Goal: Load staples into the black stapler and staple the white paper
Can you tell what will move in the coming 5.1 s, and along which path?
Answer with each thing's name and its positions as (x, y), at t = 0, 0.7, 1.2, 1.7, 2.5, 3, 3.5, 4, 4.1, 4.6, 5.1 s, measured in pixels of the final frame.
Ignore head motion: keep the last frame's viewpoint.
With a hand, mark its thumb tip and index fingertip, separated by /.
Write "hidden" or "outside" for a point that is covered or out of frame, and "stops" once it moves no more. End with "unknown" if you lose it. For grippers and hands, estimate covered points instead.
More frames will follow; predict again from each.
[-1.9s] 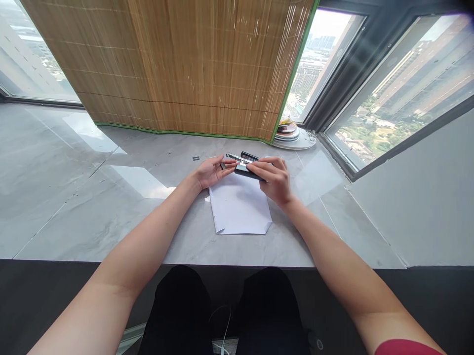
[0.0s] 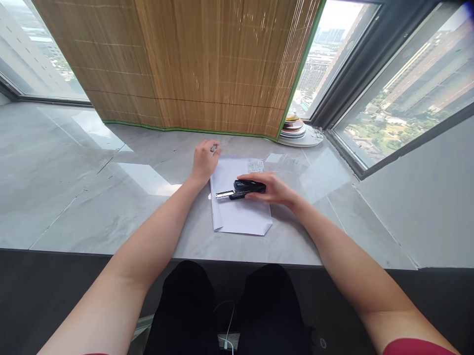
black stapler: (246, 189) (264, 167) (262, 169) (263, 169) (274, 165) (282, 172) (276, 176) stops
white paper: (240, 201) (240, 201) (240, 201) (240, 201) (240, 201) (240, 192) (236, 188) (239, 198) (242, 201) (242, 203) (239, 204)
strip of staples: (214, 149) (241, 164) hidden hidden hidden hidden hidden hidden hidden hidden hidden
left hand: (221, 149)/(224, 149) (244, 166)/(246, 167) (245, 169)/(247, 168) (246, 169)/(247, 168) (242, 164)/(243, 155) (221, 157)/(225, 160) (231, 162)/(234, 156) (249, 185)/(253, 173) (250, 186)/(254, 174) (251, 190)/(259, 181) (254, 196)/(264, 190)
right hand: (246, 199)/(237, 182) (262, 169)/(258, 159) (261, 171)/(257, 161) (262, 171)/(258, 161) (272, 167)/(271, 155) (277, 174)/(275, 165) (269, 170)/(269, 173) (268, 166)/(268, 174) (268, 166)/(268, 175) (275, 160)/(270, 165) (266, 167)/(264, 176)

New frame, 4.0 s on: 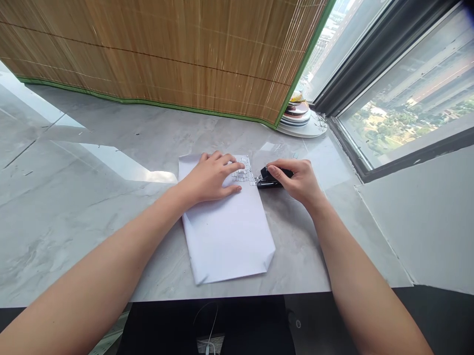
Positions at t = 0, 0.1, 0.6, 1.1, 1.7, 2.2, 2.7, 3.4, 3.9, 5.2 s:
black stapler: (273, 177) (274, 177) (275, 178) (272, 179) (266, 178) (259, 180) (267, 176) (277, 169) (287, 154) (307, 205)
white paper: (225, 215) (229, 218) (230, 220) (227, 220) (231, 218) (232, 217) (233, 216) (227, 214) (230, 214) (297, 216)
left hand: (239, 187)/(245, 170) (240, 188)/(246, 171) (241, 193)/(251, 182) (244, 203)/(258, 195) (245, 203)/(262, 195) (245, 204)/(263, 196) (244, 204)/(259, 199) (242, 203)/(259, 188) (245, 185)/(255, 171) (178, 108)/(170, 142)
right hand: (267, 166)/(264, 174) (266, 166)/(264, 175) (277, 159)/(267, 162) (264, 167)/(260, 176) (260, 158)/(262, 173) (258, 163)/(261, 181) (254, 169)/(255, 182) (279, 148)/(280, 164) (276, 156)/(283, 155) (324, 176)/(327, 192)

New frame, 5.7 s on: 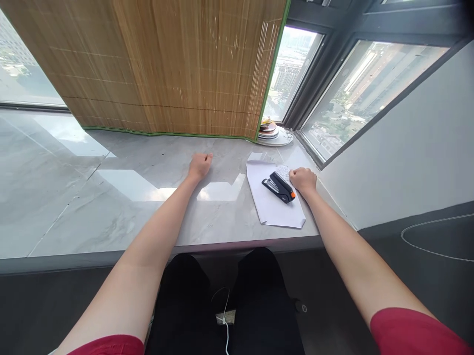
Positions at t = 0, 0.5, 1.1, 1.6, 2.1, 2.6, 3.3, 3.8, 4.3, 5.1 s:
black stapler: (279, 187) (279, 187) (270, 185) (179, 192) (172, 194) (172, 194) (178, 192) (214, 190) stops
white paper: (275, 195) (275, 195) (267, 194) (178, 206) (170, 205) (170, 205) (176, 203) (211, 199) stops
left hand: (209, 153)/(205, 164) (146, 183)/(135, 175) (130, 190)/(113, 184) (127, 188)/(120, 184) (129, 188)/(121, 182) (126, 188)/(120, 182) (124, 187)/(118, 181) (125, 187)/(123, 183) (129, 190)/(134, 183) (209, 206)/(201, 191)
right hand: (292, 172)/(292, 177) (291, 171)/(291, 175) (260, 165)/(261, 158) (171, 172)/(173, 161) unknown

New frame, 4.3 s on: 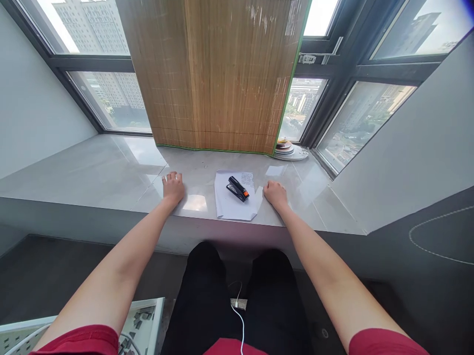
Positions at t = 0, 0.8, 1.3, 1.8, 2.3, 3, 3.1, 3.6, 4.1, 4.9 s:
black stapler: (238, 188) (241, 188) (241, 191) (242, 191) (241, 191) (216, 189) (233, 186) (233, 188) (239, 193) (239, 193)
strip of staples: hidden hidden hidden hidden hidden (195, 192) (196, 192) (196, 192) (228, 184) (269, 173)
left hand: (184, 181)/(186, 178) (233, 199)/(229, 188) (234, 200)/(229, 188) (219, 187)/(225, 184) (198, 183)/(207, 177) (190, 185)/(200, 174) stops
right hand: (268, 187)/(266, 190) (243, 192)/(241, 186) (247, 191)/(248, 186) (253, 192)/(250, 190) (240, 194)/(239, 187) (219, 195)/(211, 192) (230, 190)/(228, 185) (221, 186)/(222, 184) (198, 193)/(197, 195) (271, 173)/(271, 173)

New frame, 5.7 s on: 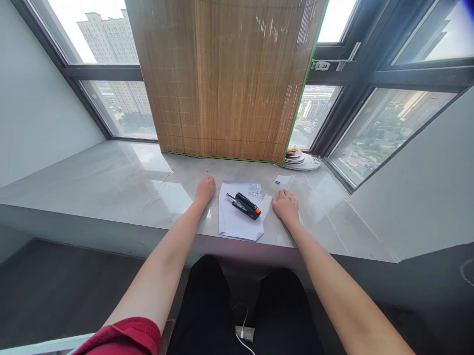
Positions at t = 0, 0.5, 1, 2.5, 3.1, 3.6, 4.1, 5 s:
black stapler: (247, 206) (247, 206) (245, 203) (246, 208) (246, 207) (250, 206) (250, 208) (247, 217)
strip of staples: hidden hidden (212, 194) (224, 201) (224, 202) (230, 204) hidden hidden
left hand: (214, 182)/(213, 183) (207, 199)/(215, 196) (214, 196)/(216, 193) (225, 201)/(231, 194) (228, 204)/(234, 199) (231, 205)/(234, 204) (231, 208)/(233, 209) (236, 218)/(235, 208)
right hand: (276, 198)/(277, 195) (277, 199)/(276, 196) (245, 211)/(246, 201) (250, 210)/(247, 204) (250, 210)/(247, 204) (254, 206)/(251, 202) (253, 208)/(250, 204) (248, 219)/(247, 211)

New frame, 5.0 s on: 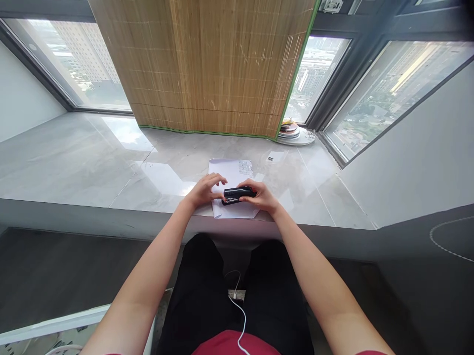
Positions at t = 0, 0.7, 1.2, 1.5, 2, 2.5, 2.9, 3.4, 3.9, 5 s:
black stapler: (238, 195) (268, 173) (267, 172) (272, 173) stops
white paper: (232, 187) (234, 189) (233, 188) (241, 186) (238, 190) (240, 186) (241, 182) stops
left hand: (226, 196)/(225, 186) (229, 169)/(231, 169) (235, 158)/(237, 160) (239, 155)/(239, 159) (244, 157)/(243, 161) (242, 154)/(241, 159) (237, 151)/(238, 155) stops
right hand: (239, 197)/(237, 188) (271, 174)/(268, 168) (273, 172)/(267, 166) (275, 172)/(270, 168) (271, 170)/(269, 168) (273, 167)/(270, 170) (252, 157)/(253, 153) (250, 156)/(252, 159) (251, 153)/(255, 158) (253, 155)/(258, 157)

